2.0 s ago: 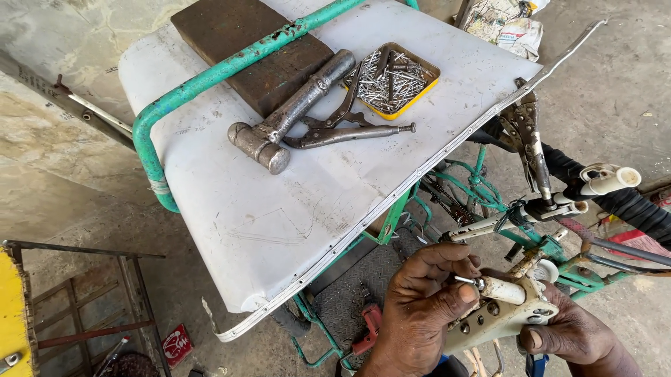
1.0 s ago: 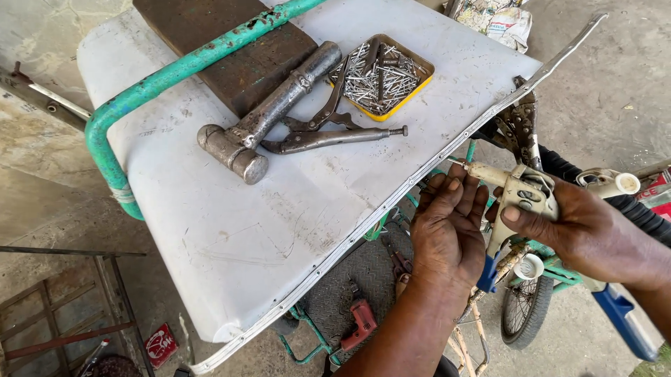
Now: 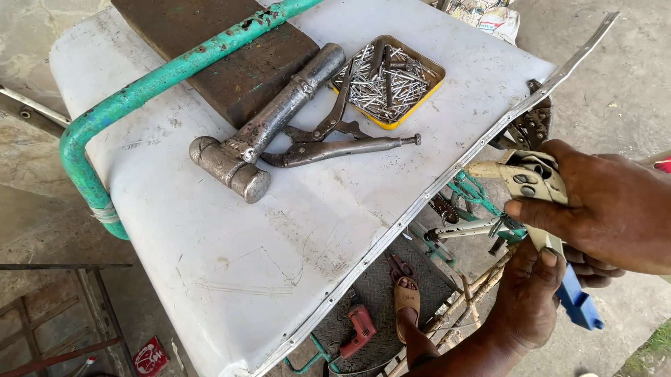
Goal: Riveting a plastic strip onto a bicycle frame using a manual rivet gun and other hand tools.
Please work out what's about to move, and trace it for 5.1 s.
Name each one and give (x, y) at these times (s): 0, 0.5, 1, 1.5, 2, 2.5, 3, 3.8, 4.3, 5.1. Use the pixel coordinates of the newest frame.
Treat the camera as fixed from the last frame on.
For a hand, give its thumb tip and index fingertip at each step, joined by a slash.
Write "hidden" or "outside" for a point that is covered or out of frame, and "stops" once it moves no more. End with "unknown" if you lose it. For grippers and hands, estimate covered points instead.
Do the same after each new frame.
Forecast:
cream rivet gun with blue handles: (533, 186) (529, 189) (534, 170) (536, 178) (522, 170) (526, 166) (523, 169) (632, 196) (554, 136) (428, 37)
aluminium blind rivet: hidden hidden hidden hidden hidden hidden hidden (438, 173) (401, 153) (424, 162)
left hand: (558, 258)/(594, 239) (456, 221)/(455, 251) (431, 178)/(433, 169) (450, 194)/(451, 181) (442, 174)/(434, 171) (450, 175)/(447, 144) (460, 174)/(456, 161) (459, 157)/(466, 154) (402, 152)/(402, 157) (413, 155)/(412, 160)
right hand: (504, 207)/(529, 175) (515, 222)/(544, 168) (517, 203)/(527, 140) (518, 206)/(533, 148) (515, 204)/(522, 143) (519, 202)/(518, 132) (514, 205)/(522, 139) (593, 231)/(598, 179) unknown

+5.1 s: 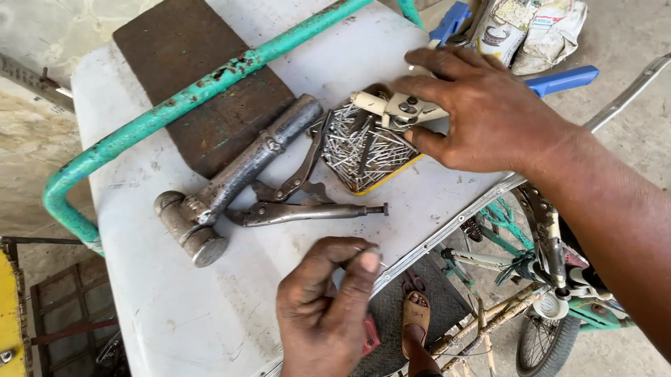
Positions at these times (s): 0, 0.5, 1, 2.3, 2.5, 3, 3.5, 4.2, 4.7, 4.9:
steel nail: hidden hidden hidden hidden hidden (445, 243) hidden hidden (456, 256) (451, 250)
left hand: (369, 258)/(371, 257) (299, 306)/(307, 297) (298, 310)/(306, 304) (299, 310)/(306, 297) (298, 311)/(306, 299) (302, 306)/(308, 297) (304, 315)/(312, 304) (400, 286)/(409, 245) (436, 259)/(430, 252) (420, 264)/(426, 261)
right hand: (412, 138)/(391, 86) (348, 159)/(345, 154) (340, 149)/(337, 146) (413, 143)/(414, 144) (409, 133)/(410, 126) (469, 254)/(455, 244) (471, 248)/(449, 251) (438, 251)/(441, 242) (459, 270)/(462, 237) (429, 204)/(432, 168)

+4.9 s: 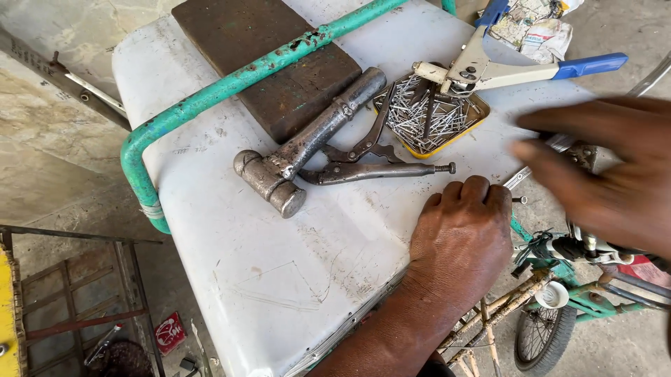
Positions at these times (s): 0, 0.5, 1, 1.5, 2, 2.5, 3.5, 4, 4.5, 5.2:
steel ball-peen hammer: (304, 145) (285, 164) (287, 137) (667, 217) (608, 253) (618, 259) (572, 206) (565, 198) (568, 195) (560, 189)
left hand: (487, 216)/(493, 212) (481, 221)/(491, 215) (487, 211)/(489, 212) (471, 212)/(487, 207) (476, 211)/(485, 206) (471, 212)/(486, 205) (502, 203)/(502, 202) (501, 212)/(502, 204) (501, 205)/(503, 196) (515, 201)/(510, 197)
right hand: (514, 149)/(513, 119) (309, 178)/(287, 143) (292, 160)/(284, 120) outside/(632, 212) (652, 248)/(587, 256) (573, 266)/(595, 231) (536, 212)/(561, 209) (541, 202)/(564, 191) (538, 192)/(556, 205) (540, 204)/(559, 190)

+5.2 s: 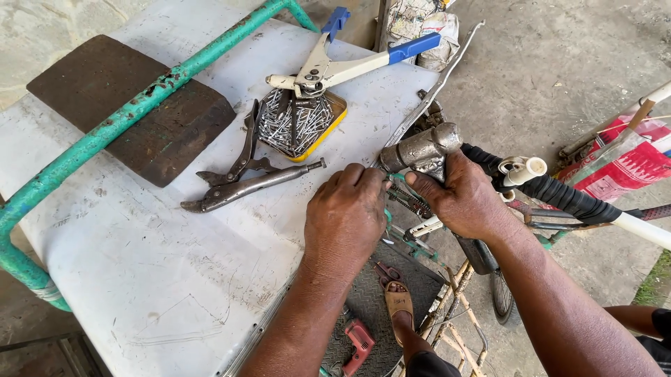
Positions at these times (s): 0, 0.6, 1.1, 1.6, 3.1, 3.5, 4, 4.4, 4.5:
steel ball-peen hammer: (428, 159) (427, 163) (432, 170) (423, 244) (239, 235) (248, 218) stops
aluminium blind rivet: hidden hidden hidden hidden (178, 226) (85, 226) (270, 208) (385, 196) (379, 182)
steel nail: (387, 184) (376, 165) (382, 179) hidden hidden hidden hidden hidden hidden
left hand: (382, 181)/(378, 179) (376, 166)/(365, 169) (376, 185)/(371, 186) (361, 200)/(372, 201) (153, 216)/(156, 206) (104, 229)/(37, 195) (316, 284)/(298, 233) (347, 241)/(328, 216) (346, 234)/(333, 206)
right hand: (415, 177)/(429, 160) (416, 178)/(428, 166) (415, 185)/(428, 184) (411, 253)/(411, 251) (241, 268)/(185, 244) (212, 256)/(179, 235) (316, 277)/(318, 266) (394, 178)/(398, 181) (392, 176)/(397, 179)

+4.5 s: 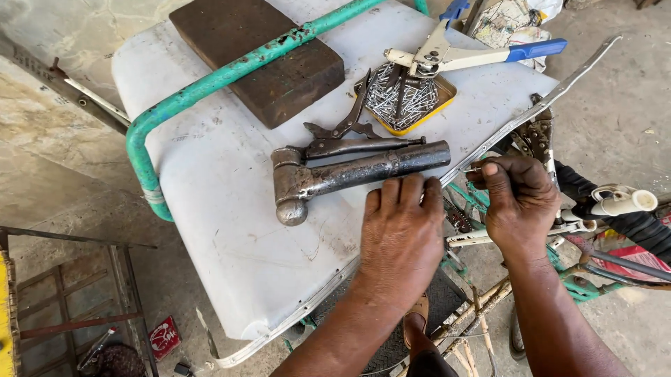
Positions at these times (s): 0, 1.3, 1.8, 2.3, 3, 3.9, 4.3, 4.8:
cream rivet gun with blue handles: (436, 55) (436, 55) (436, 55) (436, 55) (436, 55) (657, 49) (560, 228) (532, 215)
left hand: (434, 208)/(429, 179) (442, 198)/(441, 173) (442, 195)/(449, 169) (450, 192)/(454, 168) (456, 186)/(457, 165) (450, 192)/(458, 176) (448, 206)/(470, 171) (454, 205)/(470, 167)
right hand: (489, 166)/(493, 170) (466, 167)/(469, 167) (461, 171)/(463, 170) (470, 173)/(467, 170) (462, 80)/(456, 51) (647, 156)/(647, 120) (551, 252)/(540, 241) (525, 233)/(510, 217)

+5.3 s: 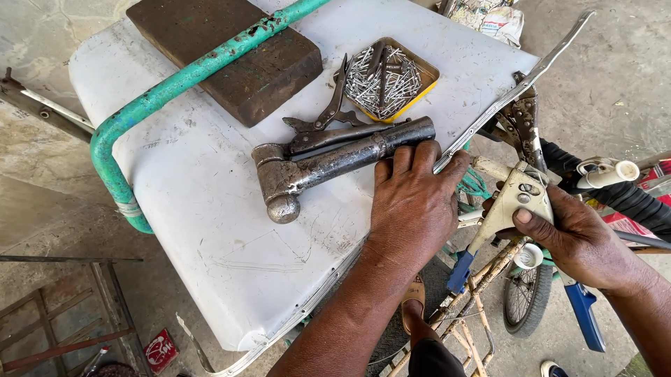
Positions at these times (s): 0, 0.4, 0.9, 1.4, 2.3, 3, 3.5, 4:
cream rivet gun with blue handles: (523, 196) (525, 197) (519, 191) (508, 187) (512, 184) (502, 177) (509, 186) (514, 185)
left hand: (448, 199)/(462, 157) (451, 198)/(464, 157) (452, 195)/(450, 164) (520, 296)/(498, 247) (397, 263)/(489, 287) (534, 283)/(528, 278) (512, 283)/(556, 271) (522, 286)/(546, 263)
right hand: (518, 216)/(497, 198) (520, 219)/(498, 199) (506, 212)/(522, 209) (495, 202)/(533, 214) (489, 212)/(497, 201) (513, 208)/(512, 170) (499, 233)/(497, 217) (485, 224)/(502, 218)

